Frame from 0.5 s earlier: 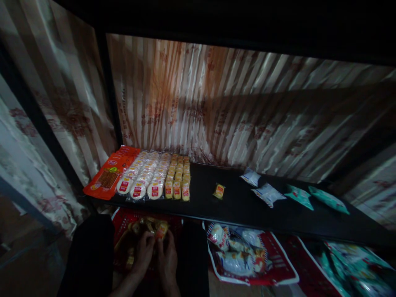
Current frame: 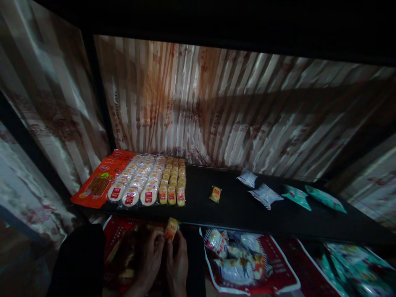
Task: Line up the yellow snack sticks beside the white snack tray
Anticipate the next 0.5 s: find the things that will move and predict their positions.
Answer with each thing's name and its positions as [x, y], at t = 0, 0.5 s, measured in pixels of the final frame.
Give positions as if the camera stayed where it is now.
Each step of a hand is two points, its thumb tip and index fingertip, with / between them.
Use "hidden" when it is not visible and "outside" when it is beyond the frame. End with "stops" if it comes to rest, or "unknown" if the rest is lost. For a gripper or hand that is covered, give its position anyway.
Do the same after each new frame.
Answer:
yellow wrapped snack stick: [171, 229] [192, 211]
left hand: [163, 235]/[165, 239] [182, 220]/[187, 219]
right hand: [171, 241]/[175, 231] [192, 219]/[195, 211]

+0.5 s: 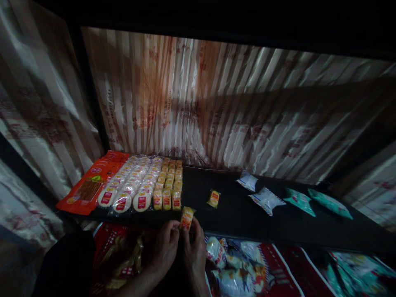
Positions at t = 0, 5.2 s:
yellow wrapped snack stick: [187, 218] [185, 167]

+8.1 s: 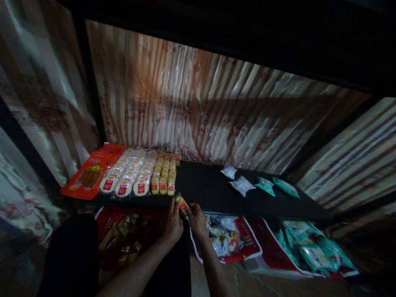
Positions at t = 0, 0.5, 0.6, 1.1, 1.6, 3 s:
yellow wrapped snack stick: [183, 204] [181, 204] [181, 205] [183, 205] [182, 205] [185, 195]
left hand: [177, 219]/[179, 202] [174, 222]/[179, 203] [174, 223]/[179, 204] [178, 214]/[180, 207] [175, 217]/[180, 207] [184, 203]/[187, 200]

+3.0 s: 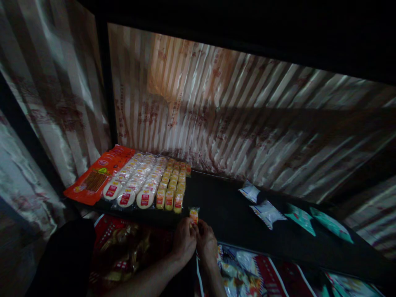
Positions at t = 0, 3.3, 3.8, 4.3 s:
yellow wrapped snack stick: [194, 215] hidden [190, 176] [190, 176]

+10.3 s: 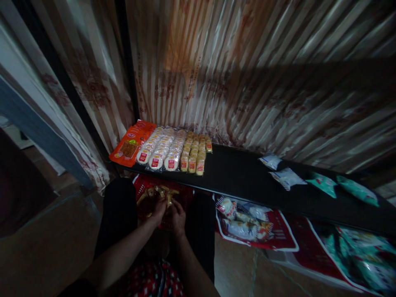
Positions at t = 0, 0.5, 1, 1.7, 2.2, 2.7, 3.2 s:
yellow wrapped snack stick: [169, 200] [168, 200] [167, 202] [166, 205] [170, 199] [174, 197] [179, 195]
left hand: [170, 199]/[171, 200] [167, 197]/[169, 200] [163, 200]/[167, 205] [164, 202]/[167, 206] [166, 201]/[168, 199] [170, 199]/[170, 199] [176, 198]/[178, 195]
right hand: [172, 205]/[172, 201] [172, 205]/[171, 201] [174, 204]/[174, 200] [173, 204]/[172, 201] [172, 204]/[170, 204] [176, 202]/[174, 201] [181, 201]/[183, 196]

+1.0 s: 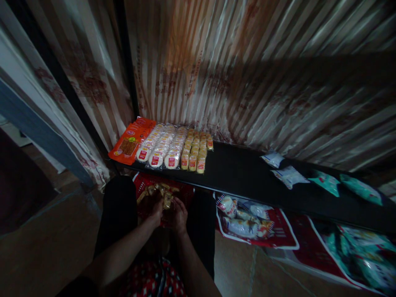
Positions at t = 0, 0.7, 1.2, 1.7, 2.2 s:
yellow wrapped snack stick: [167, 200] [166, 203] [170, 197] [175, 195] [180, 194]
left hand: [164, 198]/[167, 203] [164, 200]/[168, 204] [167, 199]/[168, 197] [170, 198]/[171, 197] [177, 197]/[178, 193]
right hand: [174, 202]/[175, 199] [174, 202]/[172, 200] [172, 203]/[171, 202] [176, 200]/[175, 199] [182, 200]/[183, 195]

